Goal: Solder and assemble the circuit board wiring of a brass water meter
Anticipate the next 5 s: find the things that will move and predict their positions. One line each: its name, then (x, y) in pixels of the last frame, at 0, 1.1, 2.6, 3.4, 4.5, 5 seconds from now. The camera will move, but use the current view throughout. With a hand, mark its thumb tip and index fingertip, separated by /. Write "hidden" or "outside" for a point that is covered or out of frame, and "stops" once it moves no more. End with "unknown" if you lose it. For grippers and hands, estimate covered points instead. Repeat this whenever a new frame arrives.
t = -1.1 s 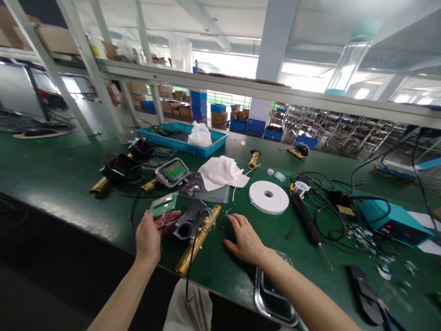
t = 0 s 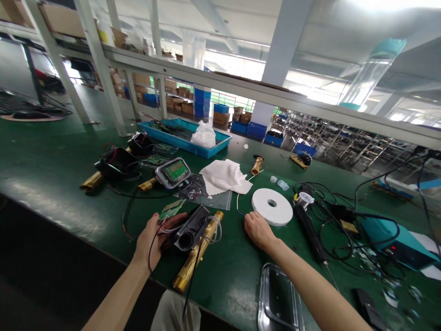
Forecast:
green circuit board with LCD: (172, 211) (199, 219) (181, 232) (176, 230) (174, 231) (173, 232)
bunch of small silver screws: (246, 218) hidden (254, 236) stops
left hand: (163, 215)/(183, 215) (182, 218)/(185, 214) (178, 231)/(180, 217) (180, 234)/(188, 217) stops
right hand: (242, 224)/(245, 222) (240, 234)/(233, 231) (197, 230)/(195, 217) (191, 239)/(180, 225) (192, 243)/(178, 231) (191, 242)/(178, 230)

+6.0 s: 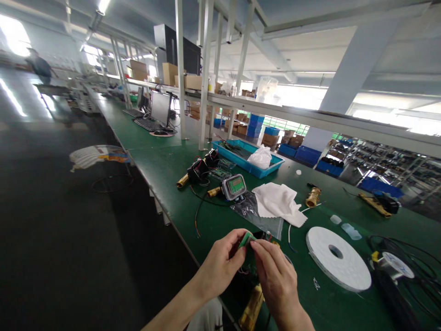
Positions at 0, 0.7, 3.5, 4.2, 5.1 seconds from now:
green circuit board with LCD: (245, 241) (246, 242) hidden (247, 246) (254, 253)
right hand: (257, 258)/(251, 244) (257, 256)/(250, 243) outside (255, 254)/(261, 244) (265, 264)/(270, 247)

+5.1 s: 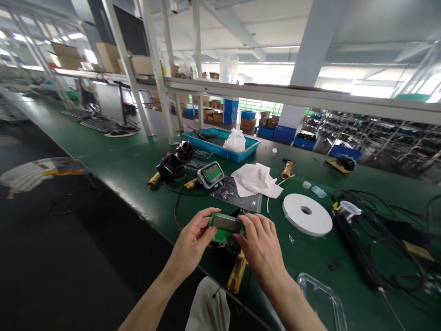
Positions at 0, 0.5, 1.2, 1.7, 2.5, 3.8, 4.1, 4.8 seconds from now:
green circuit board with LCD: (225, 228) (234, 237) (249, 248) (247, 256) (309, 290) (316, 291) (315, 294) (308, 295)
brass water meter with black housing: (234, 250) (234, 250) (234, 250) (234, 250) (244, 241) (250, 247) stops
clear plastic meter cover: (322, 305) (320, 319) (299, 306) stops
left hand: (219, 225)/(219, 210) (223, 245)/(223, 228) (230, 263)/(243, 253) (218, 261)/(222, 248) (241, 223)/(239, 222) (297, 259)/(294, 261) (300, 291)/(303, 286) outside
right hand: (237, 234)/(240, 219) (343, 321)/(352, 311) (289, 281)/(291, 260) (252, 273)/(256, 242) (320, 323)/(321, 280) (330, 325)/(325, 289) (326, 328)/(319, 289) (321, 328)/(311, 290)

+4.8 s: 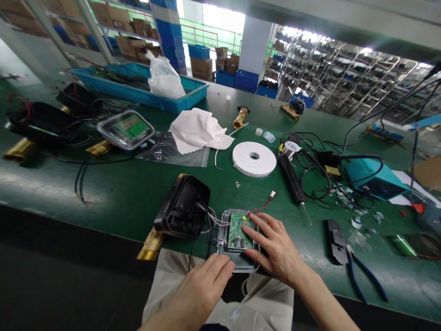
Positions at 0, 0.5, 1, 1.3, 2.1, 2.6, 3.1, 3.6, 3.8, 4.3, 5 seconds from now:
black electric screwdriver: (291, 177) (291, 177) (291, 177) (291, 177) (291, 177) (291, 177) (291, 177) (287, 173) (289, 173) (289, 174) (327, 159)
left hand: (223, 274)/(235, 266) (225, 277)/(232, 275) (232, 267)/(235, 234) (226, 252)/(233, 231) (220, 253)/(233, 233) (208, 260)/(235, 236) (207, 258)/(236, 236) (202, 261)/(236, 235) (205, 261)/(237, 236) stops
right hand: (248, 253)/(243, 228) (248, 253)/(241, 230) (246, 252)/(240, 230) (247, 251)/(240, 231) (246, 249)/(239, 231) (245, 250)/(238, 230) (250, 236)/(244, 216) (286, 182)/(288, 173) (286, 180)/(294, 176) (285, 181)/(293, 179) (325, 144)/(319, 139)

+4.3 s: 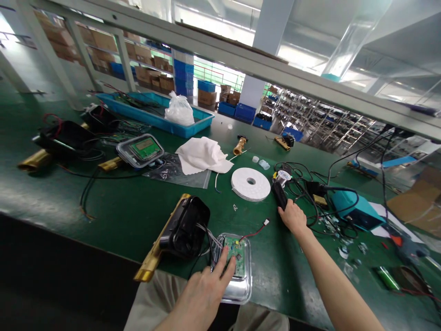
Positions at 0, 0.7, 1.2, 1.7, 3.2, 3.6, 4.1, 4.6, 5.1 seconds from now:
black electric screwdriver: (283, 200) (310, 190) (280, 188) (278, 185) (322, 243) (320, 242) (325, 232) (295, 213) (268, 202)
left hand: (203, 285)/(234, 261) (205, 285)/(233, 262) (209, 283)/(233, 261) (206, 287)/(233, 262) (229, 281)/(235, 261) (230, 281)/(236, 261) (230, 283)/(235, 261) (224, 280)/(234, 261) (224, 279)/(235, 261)
right hand: (279, 207)/(286, 206) (308, 180)/(304, 175) (272, 180)/(279, 176) (270, 179)/(276, 175) (317, 236)/(314, 222) (316, 236)/(313, 221) (317, 227)/(317, 213) (275, 210)/(282, 200) (246, 205)/(252, 198)

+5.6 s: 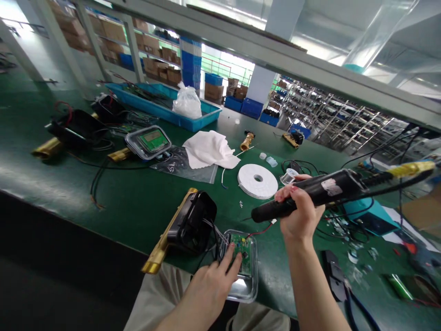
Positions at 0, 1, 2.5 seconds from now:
black electric screwdriver: (309, 195) (283, 181) (313, 205)
left hand: (223, 274)/(240, 256) (222, 271)/(235, 253) (231, 268)/(238, 251)
right hand: (289, 187)/(294, 179) (274, 175)/(281, 171) (304, 195)/(313, 192)

